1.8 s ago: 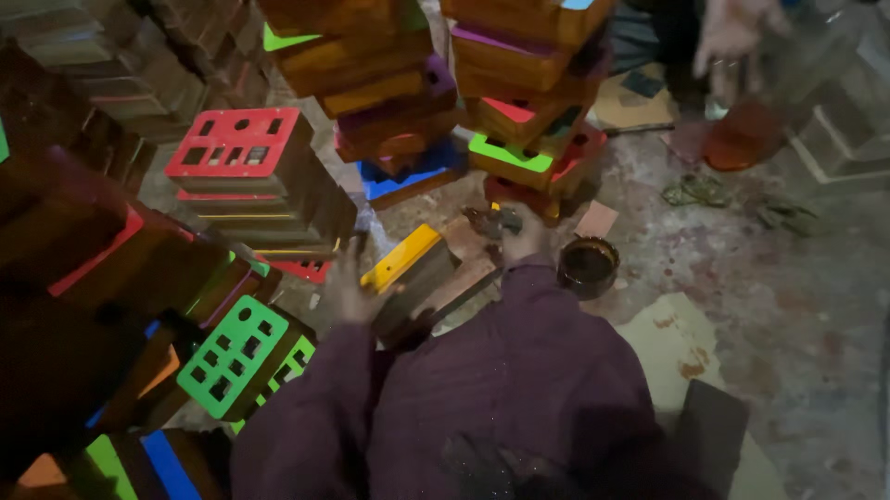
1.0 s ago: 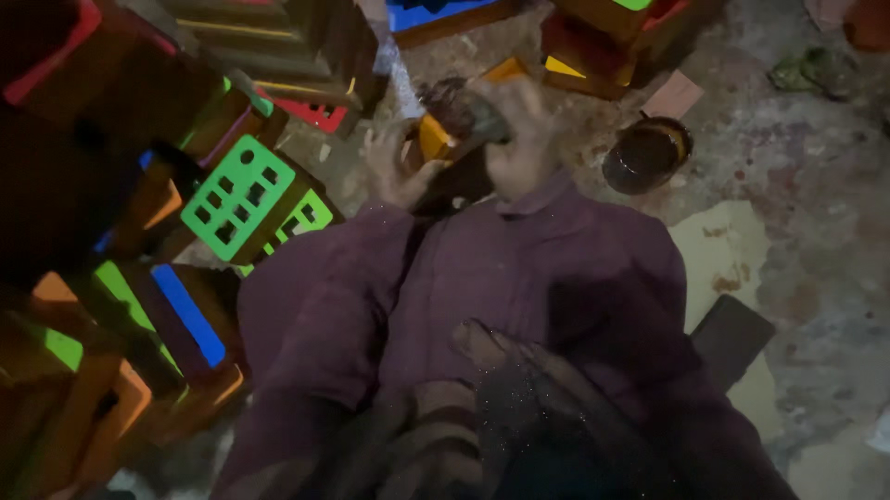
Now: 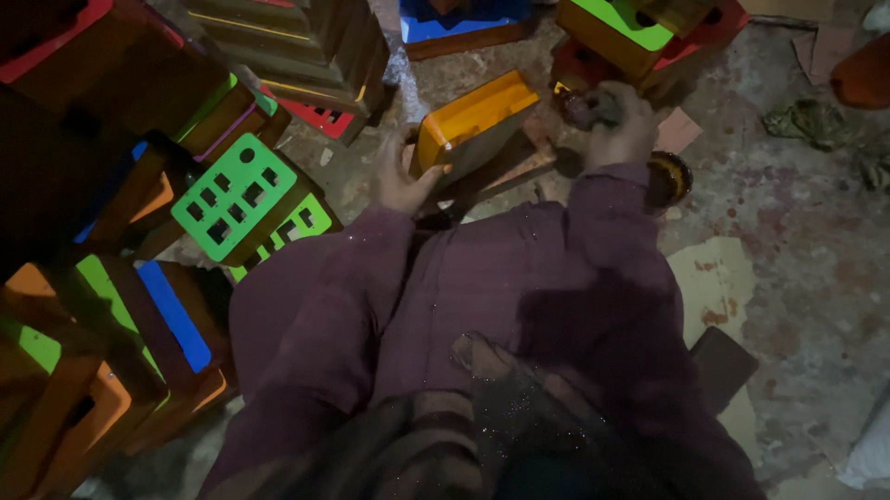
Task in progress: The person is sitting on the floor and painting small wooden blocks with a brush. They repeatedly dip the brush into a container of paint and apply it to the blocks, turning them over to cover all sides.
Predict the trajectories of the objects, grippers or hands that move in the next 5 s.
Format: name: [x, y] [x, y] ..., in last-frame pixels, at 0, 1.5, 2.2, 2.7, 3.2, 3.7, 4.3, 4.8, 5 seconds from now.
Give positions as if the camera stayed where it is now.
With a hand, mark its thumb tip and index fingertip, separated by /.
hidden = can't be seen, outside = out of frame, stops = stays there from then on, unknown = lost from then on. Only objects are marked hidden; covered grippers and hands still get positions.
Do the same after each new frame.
stained polishing rag: [590, 108] [588, 103] [591, 103] [610, 97] [452, 164] [458, 153] [419, 182] [555, 112] [566, 104]
wooden block with red face: [476, 135] [206, 198] stops
wooden block with red face: hidden outside [385, 2] [439, 138] [467, 140] [482, 145] [454, 141] [443, 146] [450, 145]
left hand: [441, 167]/[417, 129] outside [383, 65]/[340, 7] [432, 184]/[380, 140] [435, 191]/[412, 150] [435, 194]/[423, 153] [422, 186]/[398, 143] [415, 176]/[390, 125] [432, 170]/[395, 89]
right hand: [593, 128]/[599, 86] [623, 90]/[614, 73] [601, 110]/[609, 81] [613, 105]/[626, 78] [501, 182]/[470, 143] [495, 170]/[479, 138] [453, 196]/[426, 167] [561, 123]/[565, 90] [569, 115]/[583, 84]

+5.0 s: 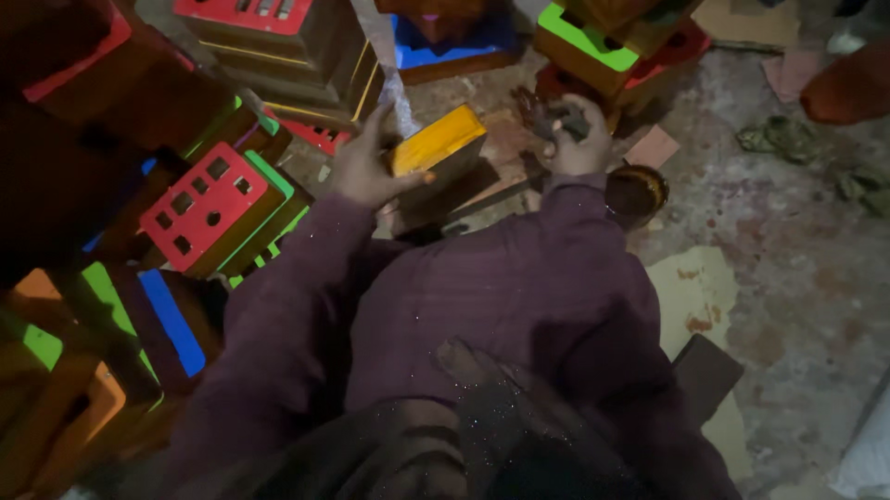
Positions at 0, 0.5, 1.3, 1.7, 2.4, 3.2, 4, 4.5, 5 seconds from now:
stained polishing rag: [553, 119] [549, 109] [448, 171] [451, 172] [517, 129] [511, 140] [500, 137] [505, 139] [505, 156]
wooden block with red face: [439, 157] [466, 155] [450, 179] [450, 168] [450, 176] [428, 171] [435, 178] [431, 181] [421, 183]
left hand: [425, 182]/[388, 105] [448, 150]/[430, 56] [420, 210]/[358, 152] [420, 205]/[354, 144] [399, 208]/[369, 140] [445, 165]/[442, 108] [414, 209]/[380, 164] [402, 212]/[371, 172] [389, 214]/[358, 170]
right hand: [557, 129]/[569, 100] [548, 118]/[563, 87] [490, 182]/[475, 138] [492, 196]/[468, 161] [528, 151]/[521, 112] [523, 149]/[522, 119] [506, 158]/[515, 116] [525, 163]/[517, 120] [510, 159]/[512, 135]

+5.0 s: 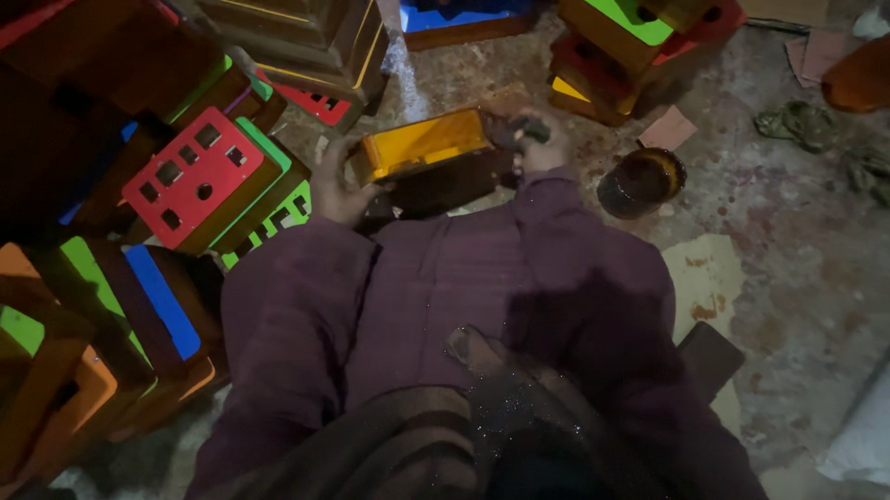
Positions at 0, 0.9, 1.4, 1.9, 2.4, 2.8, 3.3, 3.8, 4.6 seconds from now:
stained polishing rag: [515, 131] [516, 109] [462, 157] [531, 115] [536, 116] [519, 110] [549, 130] [532, 112] [450, 139]
wooden block with red face: [427, 157] [441, 143] [460, 138] [440, 143] [445, 148] [444, 155] [424, 143] [433, 145] [442, 132]
left hand: [392, 188]/[360, 141] [436, 124]/[434, 23] [416, 171]/[348, 87] [413, 183]/[339, 114] [413, 186]/[342, 116] [408, 190]/[332, 118] [397, 168]/[325, 108] [456, 147]/[418, 74] [401, 169]/[375, 124]
right hand: [519, 134]/[522, 108] [532, 117]/[535, 83] [497, 162]/[468, 117] [545, 125]/[554, 80] [538, 115]/[534, 84] [532, 121]/[528, 86] [564, 136]/[564, 103] [552, 124]/[545, 87] [468, 170]/[456, 119]

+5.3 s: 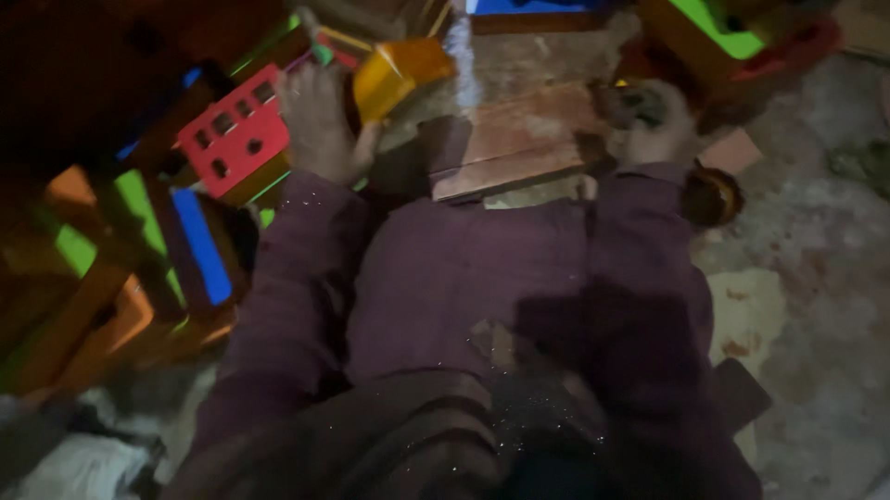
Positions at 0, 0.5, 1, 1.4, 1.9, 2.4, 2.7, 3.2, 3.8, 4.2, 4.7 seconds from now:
stained polishing rag: [630, 106] [634, 107] [615, 106] [625, 99] [695, 96] [475, 143] [483, 146] [481, 146] [522, 130] [456, 147] [600, 90]
wooden block with red face: [396, 81] [225, 107] stops
wooden block with red face: hidden hidden outside outside [494, 116] [528, 121] [526, 114] [540, 135] [516, 126] [517, 124] [508, 146]
left hand: [375, 125]/[336, 70] [319, 113]/[308, 78] outside [429, 47]/outside [475, 149]/[421, 83] [480, 171]/[466, 128] [475, 172]/[461, 125] [475, 177]/[465, 133] [466, 169]/[449, 124] [467, 172]/[448, 126] [455, 170]/[451, 127]
right hand: [641, 123]/[639, 89] [649, 119]/[650, 86] [630, 123]/[638, 84] [635, 110]/[645, 73] [692, 100]/[718, 70] [509, 175]/[479, 134] [520, 178]/[490, 130] [528, 165]/[504, 127] [530, 161]/[533, 115] [502, 175]/[478, 137] [605, 113]/[609, 81]

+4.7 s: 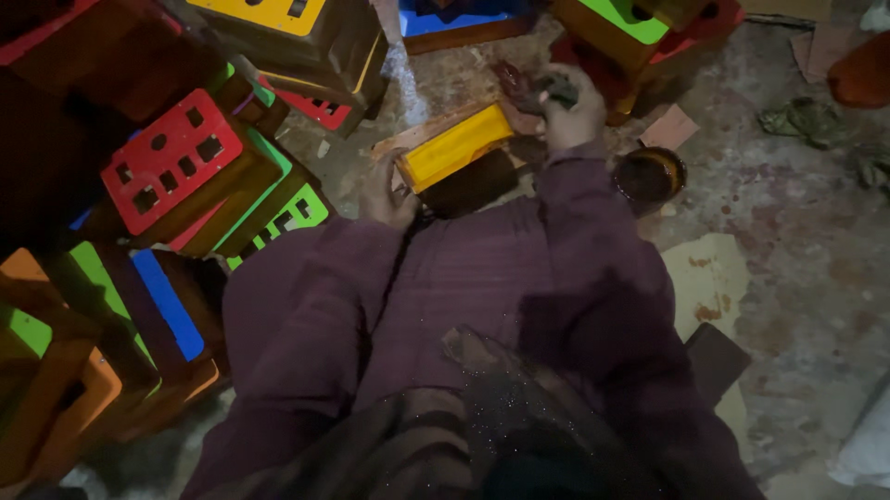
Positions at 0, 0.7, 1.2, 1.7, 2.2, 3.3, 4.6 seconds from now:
stained polishing rag: [535, 90] [546, 102] [451, 145] [540, 109] [544, 106] [538, 137] [454, 146]
wooden block with red face: [459, 157] [454, 130] [462, 146] [462, 148] [464, 153] [441, 156] [441, 148]
left hand: [413, 188]/[401, 148] [453, 112]/[459, 23] [430, 180]/[370, 95] [425, 189]/[355, 119] [423, 194]/[362, 126] [393, 194]/[343, 112] [428, 175]/[395, 134]
right hand: [544, 111]/[542, 81] [564, 107]/[563, 73] [490, 152]/[465, 108] [549, 132]/[543, 94] [547, 119]/[539, 84] [549, 122]/[549, 97] [485, 161]/[468, 119]

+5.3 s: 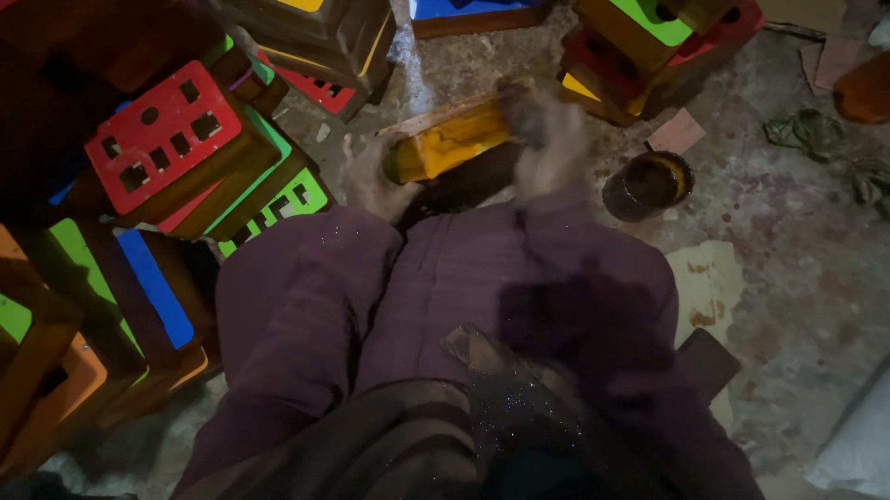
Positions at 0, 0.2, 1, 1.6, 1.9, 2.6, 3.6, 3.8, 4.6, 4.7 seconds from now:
stained polishing rag: [523, 115] [413, 163] [529, 126] [534, 108] [523, 107] [465, 140] [486, 134] [461, 148] [461, 142] [405, 152]
wooden block with red face: [453, 150] [440, 128] [449, 149] [396, 119] [417, 113] [436, 145] [442, 151] [441, 144] [440, 148] [452, 145]
left hand: [424, 177]/[400, 135] [412, 171]/[382, 135] [405, 173]/[379, 133] [379, 152]/[336, 94] [419, 111]/[411, 17] [403, 170]/[328, 95] [412, 182]/[339, 115] [406, 178]/[327, 106] [395, 183]/[339, 103] [394, 186]/[342, 107]
right hand: [529, 152]/[520, 106] [464, 186]/[442, 156] [539, 133]/[532, 103] [556, 129]/[546, 89] [550, 123]/[545, 78] [494, 171]/[466, 125] [509, 162]/[488, 125] [492, 171]/[478, 127] [489, 166]/[474, 132] [468, 179]/[445, 150]

